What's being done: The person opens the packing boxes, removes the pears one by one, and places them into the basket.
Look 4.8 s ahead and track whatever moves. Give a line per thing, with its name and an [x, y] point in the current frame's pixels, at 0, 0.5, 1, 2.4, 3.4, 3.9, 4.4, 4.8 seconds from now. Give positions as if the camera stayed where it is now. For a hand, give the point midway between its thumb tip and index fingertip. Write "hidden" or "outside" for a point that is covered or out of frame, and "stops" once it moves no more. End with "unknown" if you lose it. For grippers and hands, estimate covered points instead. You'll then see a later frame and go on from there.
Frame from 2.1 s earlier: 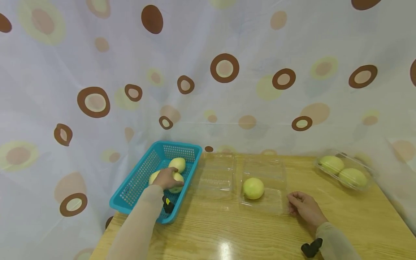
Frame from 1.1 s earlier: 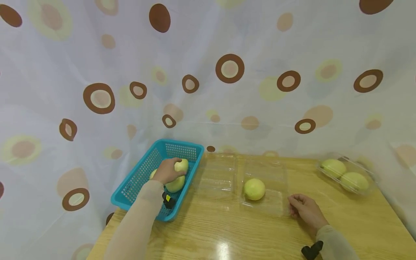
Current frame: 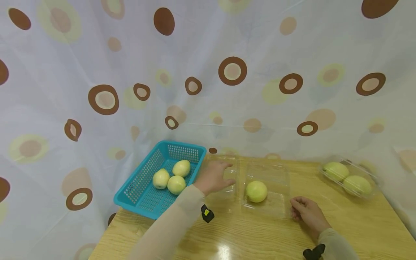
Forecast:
yellow pear: [257, 191] [257, 191] [261, 190] [268, 195] [267, 194] [265, 187] [257, 179] [245, 175]
left hand: [238, 171] [261, 180] [268, 187] [270, 194] [270, 191] [267, 184] [259, 176] [249, 173]

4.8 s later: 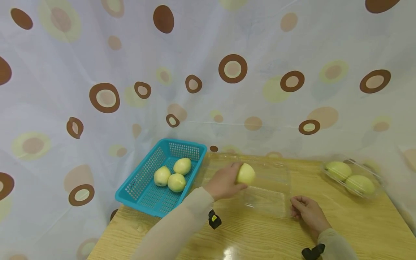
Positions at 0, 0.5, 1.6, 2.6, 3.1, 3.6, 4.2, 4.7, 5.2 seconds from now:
yellow pear: [245, 174] [227, 170] [197, 165] [166, 175] [164, 181] [162, 186] [156, 191] stops
left hand: [249, 171] [231, 166] [202, 162] [173, 171] [170, 175] [167, 177] [176, 169] [210, 171] [247, 187]

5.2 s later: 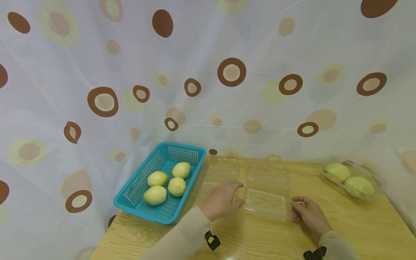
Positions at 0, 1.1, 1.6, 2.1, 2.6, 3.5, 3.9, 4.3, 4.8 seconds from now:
clear plastic clamshell box: [268, 192] [270, 192] [274, 193] [281, 192] [281, 185] [274, 177] [274, 177] [276, 175] [281, 175]
left hand: [248, 190] [267, 216] [263, 211] [270, 206] [267, 200] [261, 191] [261, 190] [263, 191] [266, 198]
right hand: [292, 197] [294, 192] [292, 200] [287, 199] [279, 189] [270, 180] [269, 179] [273, 179] [296, 183]

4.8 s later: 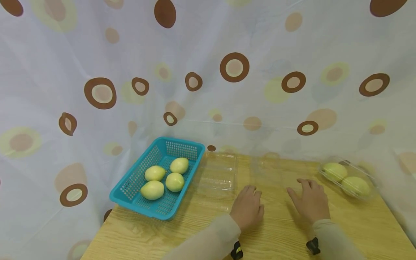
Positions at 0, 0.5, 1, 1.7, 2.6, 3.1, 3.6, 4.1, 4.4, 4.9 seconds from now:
clear clamshell box with two pears: [346, 179] [346, 179] [347, 180] [345, 179] [344, 194] [341, 205] [338, 211] [332, 217] [325, 220] [301, 220]
left hand: [264, 196] [267, 200] [292, 198] [312, 191] [314, 199] [326, 214] [326, 220] [318, 224] [310, 225] [289, 221]
right hand: [294, 182] [327, 176] [353, 174] [356, 174] [359, 189] [357, 191] unknown

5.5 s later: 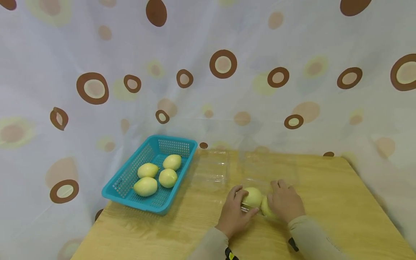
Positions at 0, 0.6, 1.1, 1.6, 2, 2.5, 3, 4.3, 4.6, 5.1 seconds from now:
clear clamshell box with two pears: [262, 202] [260, 202] [256, 200] [256, 199] stops
left hand: [256, 198] [252, 195] [250, 193] [248, 193] [235, 189] [230, 202] [257, 217] [269, 213] stops
right hand: [274, 186] [271, 185] [269, 183] [269, 181] [276, 180] [288, 194] [285, 206] [280, 213] stops

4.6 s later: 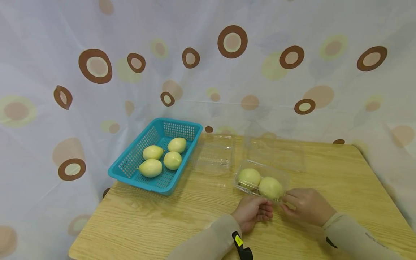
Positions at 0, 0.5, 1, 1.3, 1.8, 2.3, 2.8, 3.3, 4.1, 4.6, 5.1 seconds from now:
right hand: [285, 201] [286, 203] [286, 203] [286, 202] [285, 202] [285, 194] [291, 186] [291, 185] [294, 158] [288, 154] [287, 159]

